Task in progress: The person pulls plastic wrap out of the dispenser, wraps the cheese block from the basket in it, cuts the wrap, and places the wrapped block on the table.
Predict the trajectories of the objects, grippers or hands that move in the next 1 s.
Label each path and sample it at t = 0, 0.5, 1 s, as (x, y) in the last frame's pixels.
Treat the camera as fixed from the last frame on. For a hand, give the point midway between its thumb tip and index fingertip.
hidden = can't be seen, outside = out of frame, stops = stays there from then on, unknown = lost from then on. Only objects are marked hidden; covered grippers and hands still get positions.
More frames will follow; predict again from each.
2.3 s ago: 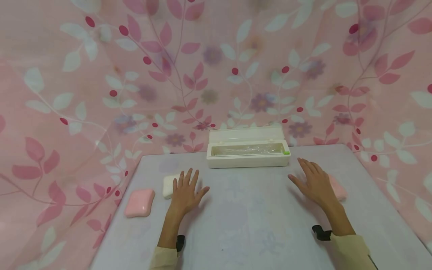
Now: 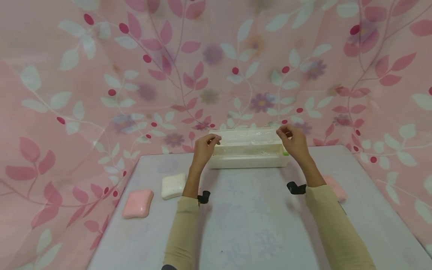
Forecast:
clear plastic wrap sheet: (248, 141) (250, 133) (252, 123)
left hand: (218, 139) (215, 122) (209, 107)
right hand: (278, 132) (287, 112) (297, 91)

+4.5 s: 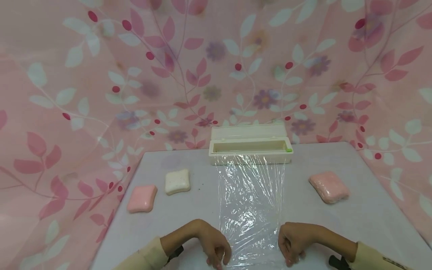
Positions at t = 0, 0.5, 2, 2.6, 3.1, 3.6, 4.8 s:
white cheese block: (178, 181) (181, 182) (196, 180) (239, 202) (255, 215) stops
left hand: (219, 265) (189, 186) (192, 181) (236, 202) (253, 217) (251, 218) (225, 262)

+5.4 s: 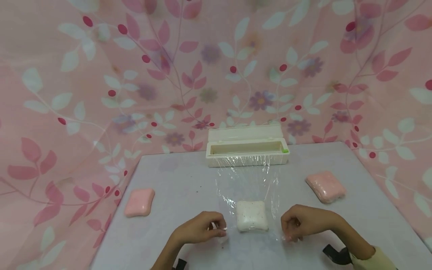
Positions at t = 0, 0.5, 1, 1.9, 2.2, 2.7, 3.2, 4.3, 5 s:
white cheese block: (252, 215) (252, 215) (252, 215) (252, 215) (252, 215) (252, 211) (252, 180) (254, 170) (254, 171)
clear plastic wrap sheet: (250, 202) (250, 197) (250, 197) (250, 196) (250, 198) (251, 192) (251, 175) (254, 169) (254, 170)
left hand: (223, 236) (223, 206) (222, 207) (236, 218) (240, 230) (238, 221) (240, 185) (242, 166) (241, 168)
right hand: (288, 240) (281, 204) (276, 204) (269, 207) (264, 222) (263, 219) (263, 181) (263, 167) (280, 151)

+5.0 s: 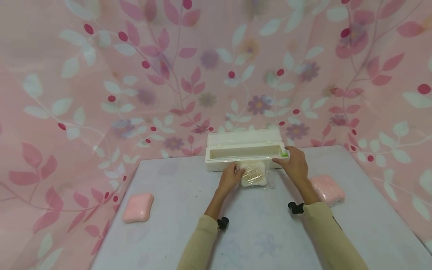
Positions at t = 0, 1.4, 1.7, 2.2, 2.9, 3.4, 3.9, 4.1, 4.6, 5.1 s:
green sliding cutter tab: (285, 154) (285, 154) (285, 155) (276, 155) (208, 160) hidden hidden hidden (208, 160) (208, 160)
left hand: (240, 171) (277, 155) (285, 155) (277, 155) (207, 159) (222, 164) (219, 163) (220, 164) (224, 167) (229, 176)
right hand: (279, 154) (282, 157) (284, 156) (282, 157) (282, 157) (282, 157) (280, 158) (280, 159) (279, 161) (276, 170)

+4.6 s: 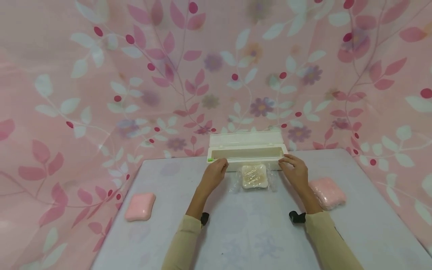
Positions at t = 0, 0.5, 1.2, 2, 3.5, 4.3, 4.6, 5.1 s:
white cheese block: (254, 176) (254, 176) (254, 180) (255, 183) (256, 216) stops
clear plastic wrap sheet: (254, 177) (254, 177) (254, 180) (255, 183) (257, 219) stops
left hand: (226, 167) (230, 176) (242, 190) (237, 184) (254, 199) (246, 222) (249, 248) (250, 243)
right hand: (280, 163) (277, 171) (269, 185) (273, 191) (261, 244) (261, 244) (259, 252) (259, 245)

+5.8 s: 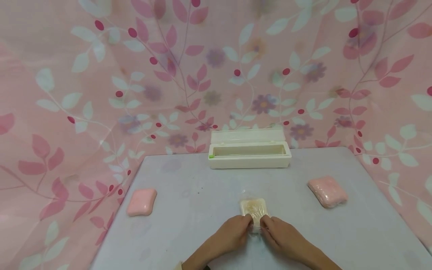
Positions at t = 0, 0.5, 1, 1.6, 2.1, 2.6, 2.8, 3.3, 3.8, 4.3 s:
left hand: (250, 228) (249, 225) (251, 230) (247, 220) (246, 217) (247, 214) (247, 211) (245, 202) (254, 226) (244, 215)
right hand: (261, 230) (257, 223) (255, 233) (258, 225) (260, 221) (263, 212) (263, 213) (267, 212) (271, 212) (273, 213)

